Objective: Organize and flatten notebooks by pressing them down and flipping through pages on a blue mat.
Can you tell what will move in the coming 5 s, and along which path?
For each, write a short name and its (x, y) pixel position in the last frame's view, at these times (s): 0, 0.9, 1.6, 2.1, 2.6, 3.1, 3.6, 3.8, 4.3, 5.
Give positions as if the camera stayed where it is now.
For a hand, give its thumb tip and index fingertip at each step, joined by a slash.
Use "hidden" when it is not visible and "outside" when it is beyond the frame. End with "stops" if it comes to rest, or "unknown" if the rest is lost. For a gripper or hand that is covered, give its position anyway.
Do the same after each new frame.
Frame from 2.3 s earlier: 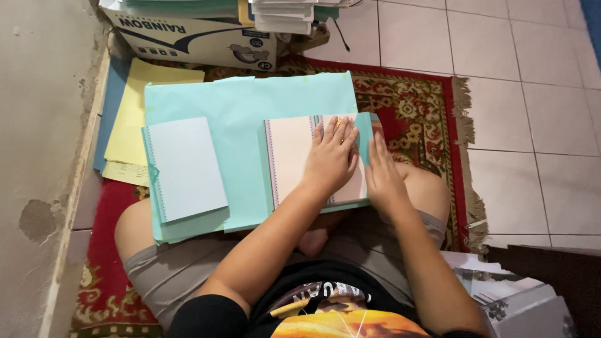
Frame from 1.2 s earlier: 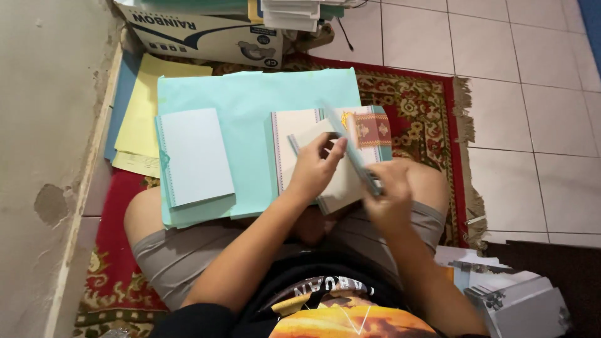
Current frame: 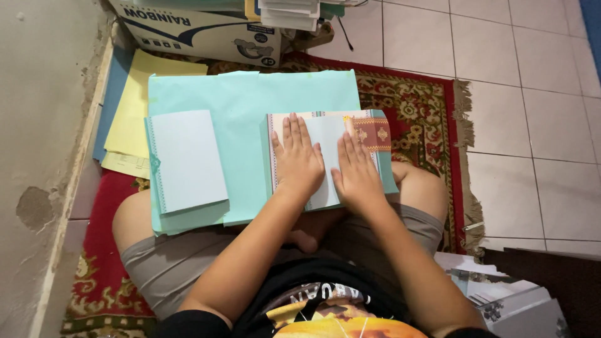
left hand: (318, 145)/(302, 121) (324, 165)/(309, 138) (316, 150)/(300, 124) (316, 149)/(300, 122) (315, 149)/(300, 123) (320, 154)/(306, 129) (323, 168)/(308, 139) (329, 190)/(309, 159) (319, 157)/(304, 128) (316, 155)/(303, 128)
right hand: (331, 169)/(339, 140) (334, 178)/(342, 148) (324, 144)/(333, 116) (332, 171)/(344, 142) (328, 180)/(340, 148) (324, 154)/(337, 128) (319, 146)/(330, 119) (321, 148)/(332, 120) (323, 167)/(336, 136) (329, 199)/(340, 170)

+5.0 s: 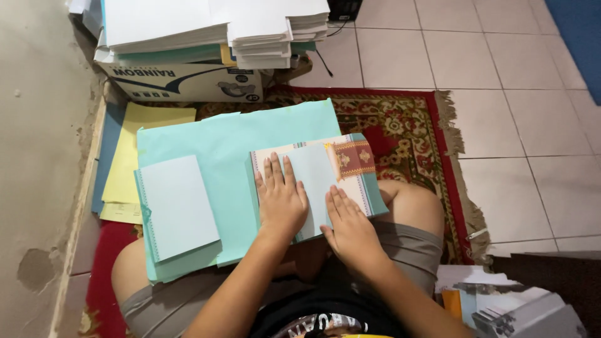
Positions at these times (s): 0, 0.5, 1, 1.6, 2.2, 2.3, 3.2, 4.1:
patterned folding card with pale blue back: (309, 192) (311, 194) (296, 187) (181, 201) (185, 202) (185, 202) (180, 204) (180, 204)
patterned folding card with pale blue back: (347, 172) (347, 172) (347, 172) (347, 172) (347, 172) (347, 172) (315, 188) (318, 188)
left hand: (301, 184)/(286, 159) (299, 185)/(285, 160) (269, 207)/(265, 189) (162, 220)/(144, 199) (200, 211)/(152, 206) (197, 208)/(150, 207) (322, 199)/(316, 172) (335, 199)/(328, 174)
right hand: (319, 226)/(327, 195) (326, 218)/(336, 190) (313, 206)/(312, 196) (301, 203)/(302, 195) (298, 204)/(303, 192) (298, 202)/(303, 193) (363, 199)/(372, 185) (371, 201)/(383, 177)

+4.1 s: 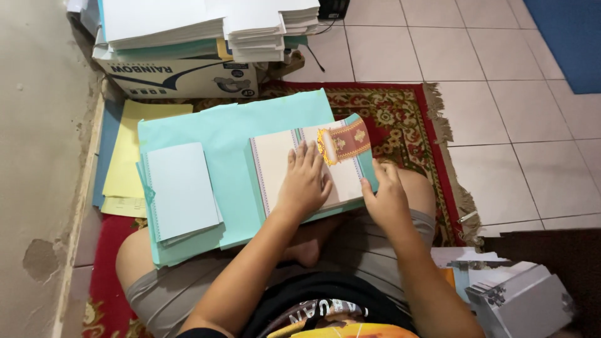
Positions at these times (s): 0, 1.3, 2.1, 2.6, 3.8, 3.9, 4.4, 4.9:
patterned folding card with pale blue back: (313, 169) (306, 168) stops
left hand: (328, 181)/(322, 158) (336, 180)/(351, 154) (335, 181)/(337, 151) stops
right hand: (363, 181)/(373, 158) (362, 187)/(356, 171) (345, 165)/(340, 140) (353, 163)/(339, 141) (355, 171)/(347, 147) (359, 179)/(348, 153) (342, 141)/(338, 119) (348, 167)/(345, 141)

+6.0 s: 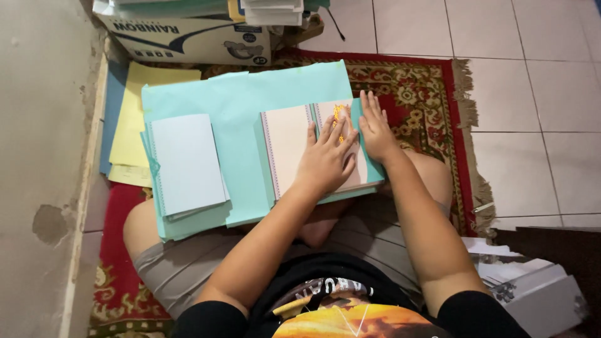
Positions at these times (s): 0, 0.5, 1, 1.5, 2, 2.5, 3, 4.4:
patterned folding card with pale blue back: (319, 150) (323, 147) (324, 151) (296, 144) (304, 153) (299, 151) stops
left hand: (355, 157)/(357, 132) (356, 157)/(360, 132) (311, 126)/(322, 115) (281, 142)/(280, 153) (295, 167)/(273, 129) (318, 155)/(318, 133) (320, 157)/(319, 126) (317, 148)/(310, 122)
right hand: (360, 118)/(360, 92) (375, 185)/(375, 162) (335, 183)/(338, 148) (318, 190)/(307, 157) (315, 192)/(318, 161) (330, 183)/(320, 157) (328, 158)/(325, 146) (326, 162)/(320, 135)

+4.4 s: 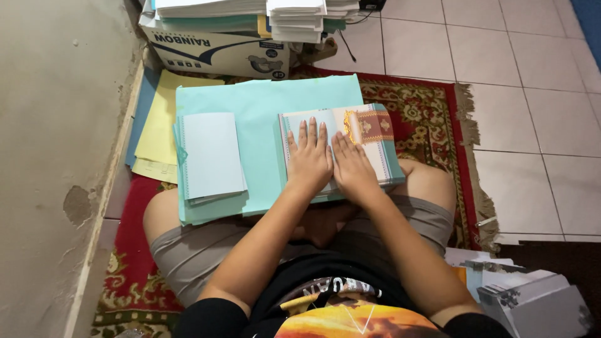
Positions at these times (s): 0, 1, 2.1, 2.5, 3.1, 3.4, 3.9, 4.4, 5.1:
left hand: (329, 149)/(324, 125) (327, 151)/(323, 124) (320, 145)/(295, 120) (319, 144)/(294, 118) (319, 143)/(294, 118) (319, 144)/(294, 118) (319, 143)/(295, 119) (316, 143)/(294, 118) (324, 172)/(312, 142)
right hand: (336, 163)/(332, 138) (330, 155)/(329, 129) (329, 153)/(329, 126) (325, 143)/(326, 117) (326, 146)/(327, 120) (321, 132)/(323, 107) (331, 174)/(334, 147) (318, 129)/(321, 105) (328, 163)/(331, 135)

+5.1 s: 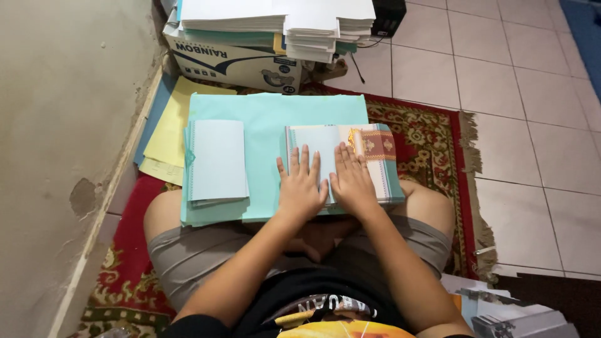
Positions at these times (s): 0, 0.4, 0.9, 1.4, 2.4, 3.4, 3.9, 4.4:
left hand: (326, 183)/(316, 154) (323, 174)/(311, 145) (317, 157)/(306, 129) (319, 156)/(306, 129) (320, 155)/(307, 129) (321, 151)/(308, 127) (324, 169)/(315, 144) (321, 152)/(304, 128)
right hand: (331, 175)/(335, 149) (330, 176)/(336, 148) (323, 153)/(331, 128) (327, 161)/(331, 135) (329, 169)/(336, 144) (327, 165)/(335, 139) (327, 170)/(335, 143) (324, 150)/(332, 125)

